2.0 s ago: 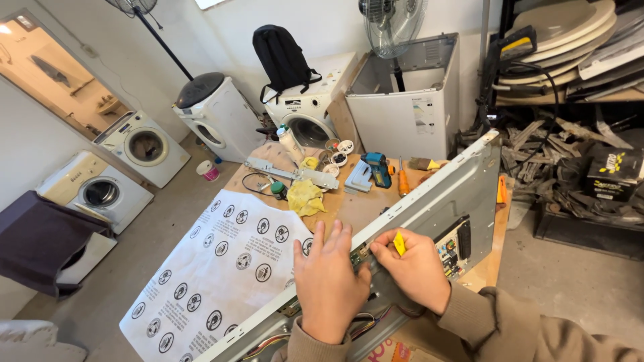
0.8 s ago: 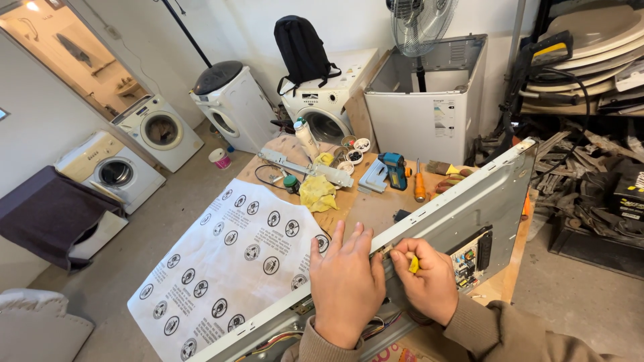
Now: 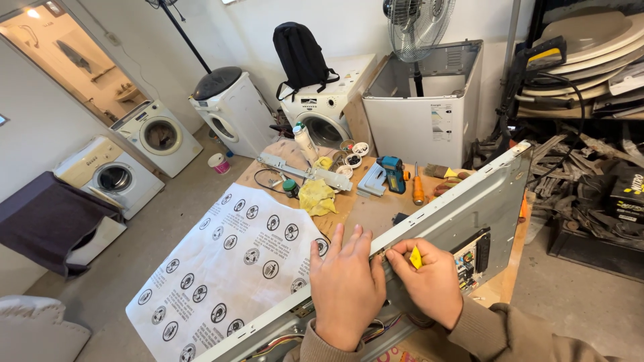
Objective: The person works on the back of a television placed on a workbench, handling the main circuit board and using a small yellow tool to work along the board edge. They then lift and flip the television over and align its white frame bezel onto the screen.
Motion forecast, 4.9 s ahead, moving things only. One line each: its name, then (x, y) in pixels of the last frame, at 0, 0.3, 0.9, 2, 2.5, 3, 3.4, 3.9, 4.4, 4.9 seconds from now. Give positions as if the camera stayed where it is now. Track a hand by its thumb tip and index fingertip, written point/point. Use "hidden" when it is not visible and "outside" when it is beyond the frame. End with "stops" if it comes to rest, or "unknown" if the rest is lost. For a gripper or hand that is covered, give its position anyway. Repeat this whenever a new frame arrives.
flat television with exposed metal back: (394, 290) (396, 287) (397, 286) (410, 274) (425, 261) (394, 284) (371, 304) (371, 295) (371, 294) (363, 301)
small yellow pry tool: (416, 258) (415, 260) (417, 264) (451, 243) (445, 223) (438, 229) (428, 288) (373, 309) (353, 333) (320, 325)
left hand: (377, 260)/(365, 232) (378, 260)/(366, 231) (379, 259)/(368, 232) (380, 260)/(369, 229) (312, 278)/(288, 247) (284, 310)/(281, 279) (286, 322)/(287, 293) (286, 318)/(284, 294) (287, 321)/(282, 290) (284, 323)/(276, 288)
right hand: (390, 256)/(394, 253) (393, 255)/(396, 253) (395, 260)/(397, 256) (423, 236)/(428, 220) (426, 221)/(427, 204) (417, 227)/(420, 212) (405, 279)/(410, 271) (348, 305)/(360, 296) (346, 337)/(351, 324) (313, 336)/(318, 314)

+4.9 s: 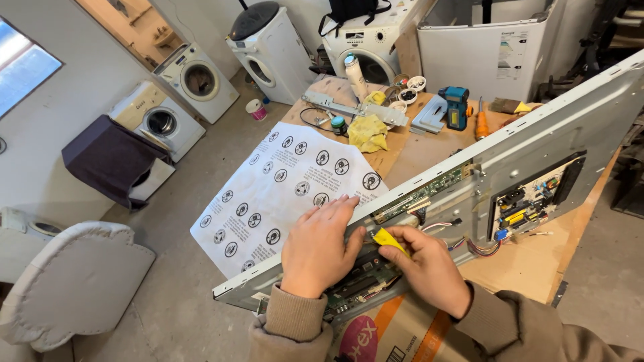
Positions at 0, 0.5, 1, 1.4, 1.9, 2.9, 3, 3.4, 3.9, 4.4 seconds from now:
left hand: (362, 231)/(353, 199) (370, 244)/(353, 200) (369, 240)/(353, 203) (368, 233)/(351, 208) (368, 232)/(352, 209) (369, 231)/(351, 210) (368, 231)/(351, 210) (368, 232)/(350, 212) (370, 230)/(349, 222) (373, 228)/(350, 224)

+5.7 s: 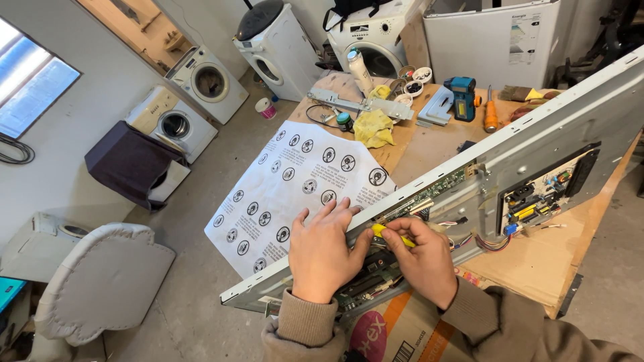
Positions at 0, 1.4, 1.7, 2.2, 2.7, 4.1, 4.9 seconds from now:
flat television with exposed metal back: (456, 209) (459, 207) (460, 206) (454, 208) (433, 212) stops
left hand: (368, 233)/(355, 209) (373, 230)/(359, 215) (374, 230)/(358, 214) (371, 240)/(355, 208) (367, 233)/(350, 210) (363, 235)/(349, 216) (364, 231)/(347, 220)

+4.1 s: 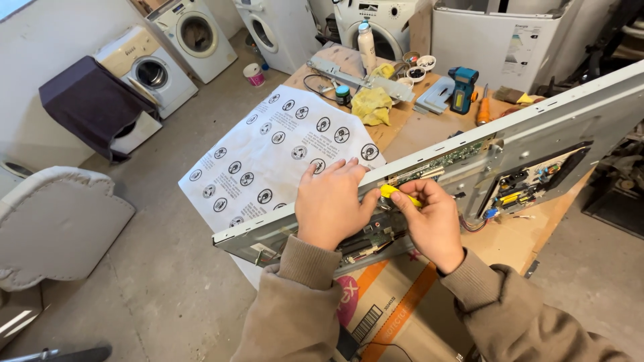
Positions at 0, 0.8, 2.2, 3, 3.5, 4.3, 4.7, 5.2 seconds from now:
small yellow pry tool: (396, 194) (392, 192) (386, 187) (388, 187) (385, 191) (388, 194) (391, 197) (393, 203)
right hand: (395, 196)/(401, 190) (396, 194)/(399, 190) (393, 188)/(391, 191) (391, 189)/(390, 195) (390, 185)/(389, 192) (392, 182)/(389, 188) (393, 180)/(390, 187) (397, 188)/(391, 193)

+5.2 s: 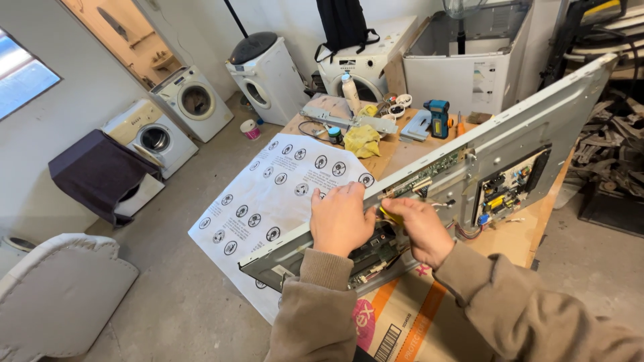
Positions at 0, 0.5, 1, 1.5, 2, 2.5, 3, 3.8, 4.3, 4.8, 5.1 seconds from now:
flat television with exposed metal back: (438, 187) (440, 186) (450, 192) (437, 196) (453, 210) (468, 205) (470, 197) (464, 207) (459, 211) stops
small yellow pry tool: (388, 214) (412, 220) (436, 227) (418, 221) (400, 216) (399, 214) (402, 214) (403, 215) (403, 212) (402, 220) (403, 219)
left hand: (373, 208)/(360, 192) (373, 209)/(362, 190) (380, 209)/(369, 193) (373, 207)/(371, 180) (385, 216)/(384, 175) (398, 222)/(392, 184) (399, 215)/(395, 182) (400, 218)/(393, 189) (399, 218)/(387, 197) (399, 221)/(391, 195) (396, 224)/(389, 198)
right hand: (389, 200)/(385, 206) (387, 206)/(387, 207) (427, 226)/(433, 225) (419, 230)/(421, 233) (402, 222)/(401, 224) (403, 218)/(401, 220) (403, 215)/(401, 217) (403, 211)/(402, 216) (405, 212)/(406, 215) (405, 208)/(401, 215) (407, 208)/(401, 212)

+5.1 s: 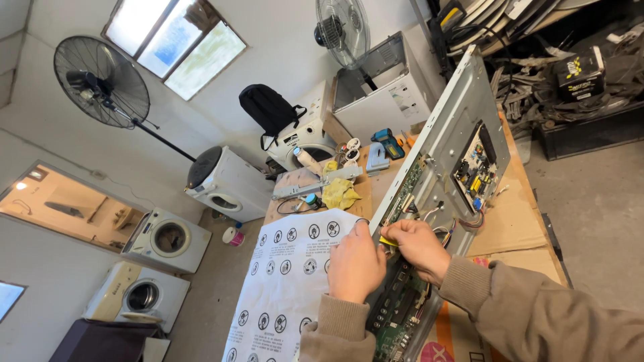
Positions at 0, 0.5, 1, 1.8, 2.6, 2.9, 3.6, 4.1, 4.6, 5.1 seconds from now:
flat television with exposed metal back: (423, 211) (422, 212) (424, 213) (417, 215) (412, 215) stops
small yellow pry tool: (387, 241) (391, 240) (407, 233) hidden hidden hidden (388, 241) (383, 240) (381, 243) (375, 246)
left hand: (381, 249)/(364, 230) (380, 248)/(363, 235) (378, 250)/(363, 237) (374, 249)/(358, 237) (370, 249)/(356, 237) (369, 249)/(355, 237) (369, 254)/(354, 242) (370, 256)/(355, 244) (371, 260)/(355, 247) (370, 261)/(353, 248)
right hand: (385, 230)/(382, 236) (385, 229)/(384, 236) (385, 238)/(386, 239) (381, 229)/(383, 234) (377, 226)/(375, 232) (376, 227)/(374, 232) (392, 239)/(387, 245) (387, 243)/(389, 244) (386, 245)/(388, 245) (378, 244)/(385, 247)

